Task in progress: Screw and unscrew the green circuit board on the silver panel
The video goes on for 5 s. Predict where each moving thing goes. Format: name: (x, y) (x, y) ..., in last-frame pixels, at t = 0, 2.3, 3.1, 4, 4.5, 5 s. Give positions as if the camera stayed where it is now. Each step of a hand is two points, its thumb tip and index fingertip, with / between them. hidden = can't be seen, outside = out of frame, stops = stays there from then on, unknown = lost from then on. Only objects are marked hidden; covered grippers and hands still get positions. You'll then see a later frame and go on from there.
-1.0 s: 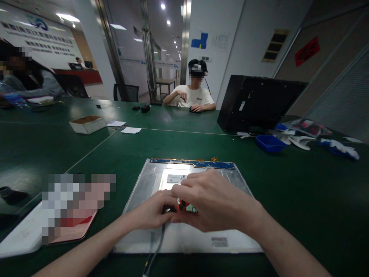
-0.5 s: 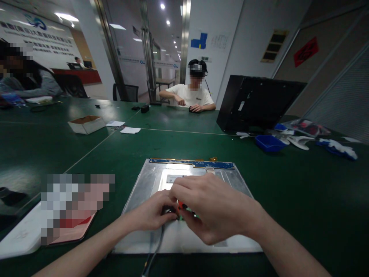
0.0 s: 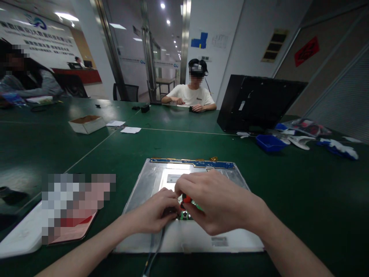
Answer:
right hand: (185, 209)/(185, 203) (181, 205)/(183, 201) (185, 205)/(183, 199) (184, 207)/(180, 198) (183, 208)/(180, 200) (181, 205)/(180, 197)

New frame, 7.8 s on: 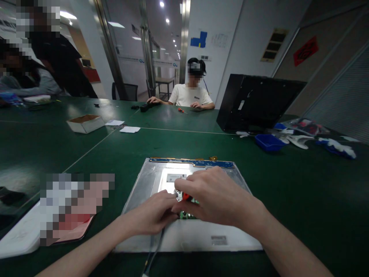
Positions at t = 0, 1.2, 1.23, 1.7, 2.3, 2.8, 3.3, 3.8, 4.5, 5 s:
orange and black screwdriver: (186, 198) (183, 198) (183, 199) (182, 198) (180, 199) (181, 197) (180, 198) (183, 198) (187, 192) (189, 191)
right hand: (179, 204)/(186, 199) (180, 202)/(183, 199) (181, 202)/(182, 199) (182, 205)/(181, 199) (180, 205)/(180, 200) (180, 203)/(181, 198) (175, 205)/(178, 196) (177, 207)/(182, 199) (180, 198)/(183, 192) (182, 195)/(185, 189)

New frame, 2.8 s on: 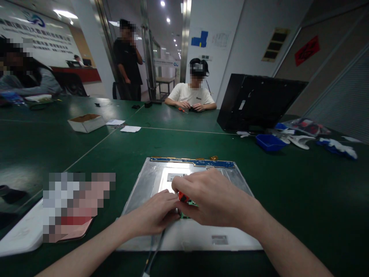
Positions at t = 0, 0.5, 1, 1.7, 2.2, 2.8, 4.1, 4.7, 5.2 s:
orange and black screwdriver: (182, 197) (181, 198) (184, 198) (188, 192) (190, 190) (184, 197) (186, 195) (192, 188) (197, 177)
right hand: (181, 202)/(182, 198) (176, 204)/(179, 196) (178, 206)/(183, 199) (181, 197)/(184, 192) (183, 195)/(186, 188) (177, 203)/(181, 196) (181, 201)/(183, 194) (186, 195)/(188, 188) (194, 183)/(197, 173)

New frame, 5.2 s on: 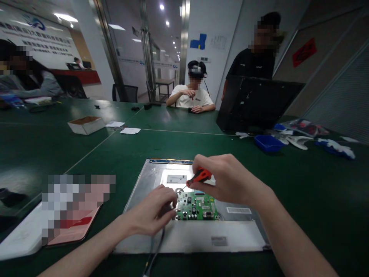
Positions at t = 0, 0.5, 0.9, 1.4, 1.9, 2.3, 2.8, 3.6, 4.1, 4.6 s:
orange and black screwdriver: (196, 178) (221, 169) (228, 178) (224, 176) (233, 143) (233, 143) (233, 152) (225, 170) (220, 172) (220, 172)
left hand: (172, 212)/(173, 211) (175, 186)/(177, 182) (182, 178)/(181, 177) (179, 172)/(177, 174) (208, 187)/(207, 188) (205, 190)/(211, 191) (207, 193)/(211, 195) stops
right hand: (193, 184)/(196, 174) (226, 167)/(220, 172) (233, 178)/(227, 185) (230, 175)/(225, 183) (229, 142)/(232, 143) (228, 143)/(232, 143) (228, 155)/(232, 153) (229, 171)/(223, 165) (224, 174)/(218, 169) (223, 173)/(218, 169)

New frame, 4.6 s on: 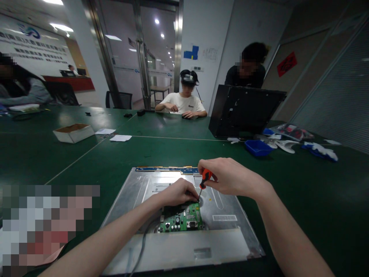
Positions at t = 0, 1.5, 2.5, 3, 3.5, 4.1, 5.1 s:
right hand: (208, 181)/(203, 176) (201, 183)/(203, 178) (204, 185)/(199, 178) (205, 185)/(199, 179) (205, 182)/(200, 177) (203, 179)/(201, 175) (201, 182)/(202, 177)

